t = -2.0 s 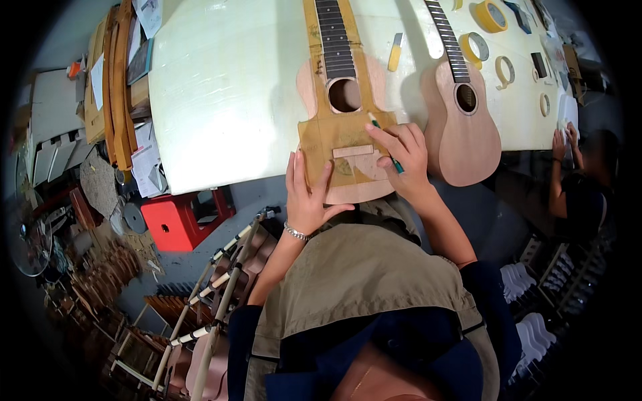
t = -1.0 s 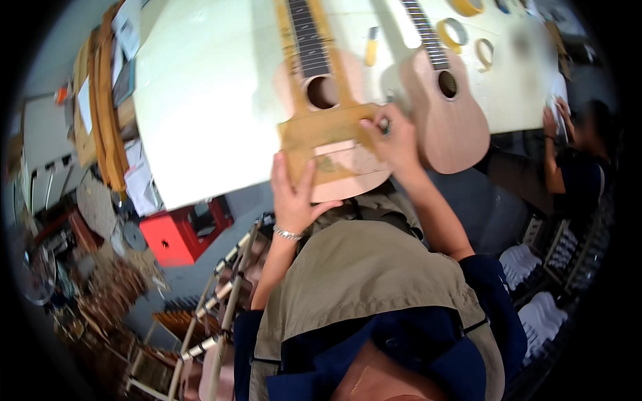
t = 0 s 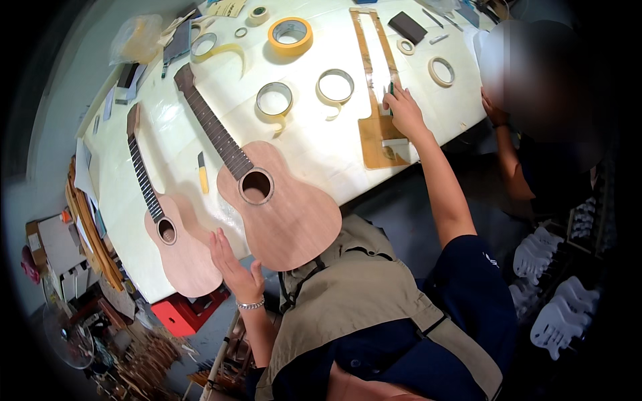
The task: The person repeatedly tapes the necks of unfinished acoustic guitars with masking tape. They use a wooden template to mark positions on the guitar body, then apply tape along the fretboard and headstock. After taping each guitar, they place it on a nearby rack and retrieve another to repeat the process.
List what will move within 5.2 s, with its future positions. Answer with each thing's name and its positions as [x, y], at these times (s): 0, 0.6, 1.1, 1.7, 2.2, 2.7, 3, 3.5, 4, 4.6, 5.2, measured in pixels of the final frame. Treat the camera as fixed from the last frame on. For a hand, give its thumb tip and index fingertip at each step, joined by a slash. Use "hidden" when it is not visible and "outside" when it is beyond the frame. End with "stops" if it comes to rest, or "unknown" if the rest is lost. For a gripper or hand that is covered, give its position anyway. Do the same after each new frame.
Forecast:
cream masking tape roll: [335, 87] [305, 139] [312, 201] [339, 189] [341, 189] [339, 189] [335, 190] [319, 254] [199, 264] [217, 254] [217, 249]
yellow-handled blade: [203, 172] [203, 172] [203, 172] [203, 172] [203, 172] [208, 186] [305, 229] [290, 225] [163, 263] [154, 267] [154, 267]
left hand: [259, 258]/[220, 234] [273, 219]/[274, 217] [302, 225]/[295, 224] [283, 229]/[277, 237] [250, 245]/[236, 232] [208, 186]/[200, 181] [299, 221]/[297, 226] [286, 222]/[284, 221] [159, 253]/[151, 252] [193, 267]/[188, 270] [200, 268]/[189, 257]
right hand: [398, 105]/[386, 97] [316, 141]/[309, 119] [311, 227]/[301, 207] [325, 193]/[305, 187] [325, 195]/[307, 189] [320, 196]/[309, 192] [317, 201]/[306, 194] [294, 277]/[279, 277] [206, 263]/[198, 247] [218, 245]/[199, 237] [222, 242]/[198, 237]

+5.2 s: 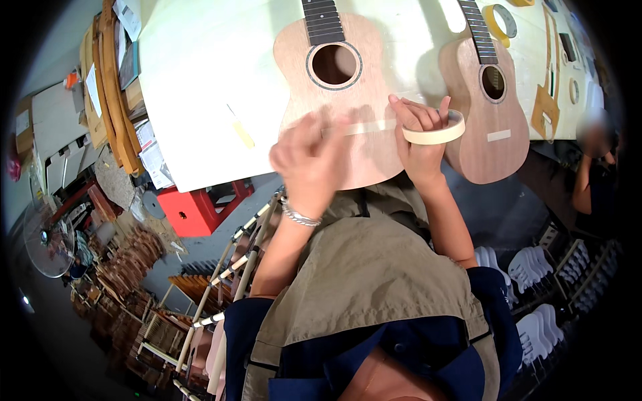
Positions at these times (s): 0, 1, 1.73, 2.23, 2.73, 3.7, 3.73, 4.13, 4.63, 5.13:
smaller pale wooden ukulele: [334, 66] [334, 66] [334, 66] [238, 133] [230, 141] [231, 132] stops
larger darker wooden ukulele: [493, 82] [493, 82] [493, 82] [498, 72] outside outside stops
cream masking tape roll: [434, 127] [429, 124] [534, 51] [538, 58] stops
yellow-handled blade: [240, 126] [364, 153] [240, 56] stops
thin yellow tape roll: [501, 22] [501, 22] [501, 22] [501, 22] [501, 22] [480, 108] [494, 112] [493, 116] [492, 120] [476, 124]
left hand: [336, 144]/[338, 122] [360, 134]/[352, 138] [232, 40]/[215, 35] [248, 48]/outside [302, 142]/[337, 120] [326, 127]/[327, 135] [297, 133]/[298, 138] [247, 127]/[237, 116] [251, 123]/[215, 115] [342, 143]/[312, 105]
right hand: [404, 119]/[391, 97] [396, 120]/[386, 107] [526, 52]/[531, 42] outside [428, 19]/[436, 4] [510, 121]/[502, 92] [516, 123]/[509, 94] [471, 108]/[501, 91] [474, 110]/[501, 96] [463, 110]/[492, 96]

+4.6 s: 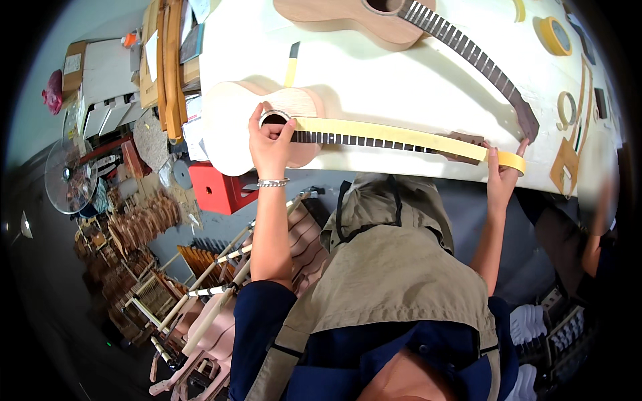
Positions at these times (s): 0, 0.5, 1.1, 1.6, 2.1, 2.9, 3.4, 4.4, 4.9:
yellow-handled blade: [292, 64] [292, 64] [279, 52] [426, 146] [422, 141] [401, 153] stops
thin yellow tape roll: [508, 161] [497, 164] [482, 147] [480, 148] [493, 184] [502, 148] [477, 139] [466, 137] [466, 138]
left hand: [292, 123]/[261, 110] [367, 158]/[346, 119] [282, 58]/[269, 58] [423, 148]/[414, 121] [415, 147]/[413, 123] [308, 138]/[303, 134] [296, 129]/[291, 122] [387, 156]/[370, 116] [402, 158]/[396, 148]
right hand: [493, 149]/[523, 140] [483, 147]/[514, 139] [464, 129]/[483, 114] [462, 129]/[477, 113] [470, 187]/[487, 157] [509, 149]/[511, 121] [453, 129]/[492, 110] [443, 127]/[473, 108] [455, 138]/[465, 106]

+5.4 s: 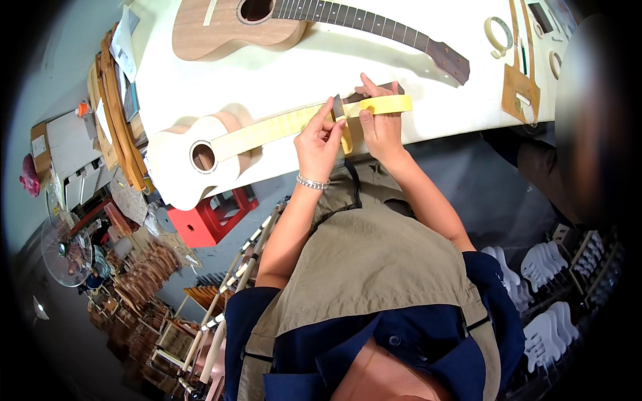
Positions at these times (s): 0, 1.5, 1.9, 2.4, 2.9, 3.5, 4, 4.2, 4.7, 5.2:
yellow-handled blade: [342, 123] [333, 55] [333, 55] [333, 55] [344, 58] [406, 61] [404, 59] [380, 66] stops
thin yellow tape roll: [386, 104] [493, 73] [492, 71] [483, 83] [476, 83] [473, 84] [485, 93] [476, 75] [515, 98] [445, 56]
left hand: [343, 123]/[329, 100] [271, 13]/[263, 6] [275, 13]/[246, 1] [307, 40]/[287, 2] [348, 73]/[351, 59] [410, 63]/[405, 36] [403, 65]/[407, 41] [395, 72]/[395, 46] [263, 34]/[259, 33] [251, 16]/[245, 14]
right hand: [359, 109]/[362, 77] [468, 70]/[501, 70] [471, 69]/[499, 71] [463, 68]/[498, 72] [456, 67]/[485, 64] [453, 65]/[468, 53] [443, 84]/[452, 66] [455, 69]/[484, 56] [519, 115]/[526, 101] [405, 60]/[416, 59]

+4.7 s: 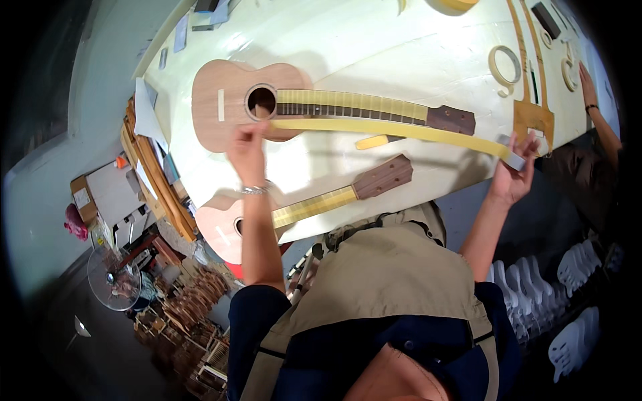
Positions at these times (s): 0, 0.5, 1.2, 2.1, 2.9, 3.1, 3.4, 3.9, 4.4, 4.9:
yellow-handled blade: [379, 140] [379, 140] [379, 140] [379, 140] [379, 140] [379, 140] [379, 140] [362, 135] [359, 118] [353, 136]
thin yellow tape roll: [514, 158] [439, 123] [326, 149] [480, 146] [478, 140] [478, 140] [475, 139] [474, 139] [456, 195] [460, 159]
left hand: [272, 126]/[269, 127] [257, 111]/[251, 109] [226, 146]/[223, 148] [279, 104]/[277, 101] [308, 129]/[277, 95] [313, 131]/[278, 96] [374, 144]/[359, 103] [367, 140]/[361, 128] [360, 125]/[351, 100] [354, 165]/[357, 132]
right hand: [525, 158]/[533, 139] [402, 138]/[414, 130] [326, 129]/[320, 119] [459, 123]/[469, 116] [458, 117]/[470, 111] [458, 116]/[468, 111] [453, 117]/[464, 110] [451, 117]/[460, 111] [408, 181]/[413, 175] [439, 147]/[440, 122]

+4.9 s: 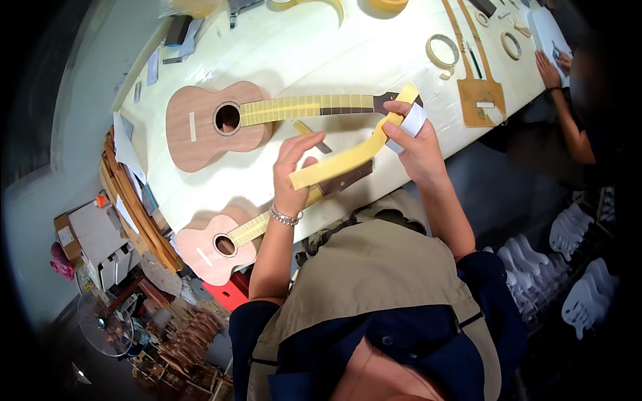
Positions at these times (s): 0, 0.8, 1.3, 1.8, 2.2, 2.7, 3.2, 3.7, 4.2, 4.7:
thin yellow tape roll: [405, 128] [363, 70] outside outside stops
thick orange-yellow tape roll: [387, 3] [387, 3] [387, 3] outside outside [398, 84] [405, 121] [439, 117] [436, 115] [430, 115]
left hand: [312, 154]/[314, 129] [337, 124]/[309, 98] [304, 169]/[285, 153] [326, 161]/[309, 141] [328, 161]/[315, 143] [385, 125]/[358, 90] [381, 140]/[362, 122] [413, 151]/[397, 117] [403, 143]/[389, 124] [394, 143]/[381, 135]
right hand: [387, 126]/[385, 107] [333, 74]/[330, 75] [285, 1]/outside [385, 21]/[387, 10] outside [388, 163]/[359, 91] [437, 138]/[427, 111] [461, 157]/[445, 143] [462, 160]/[444, 142] [454, 155]/[442, 143]

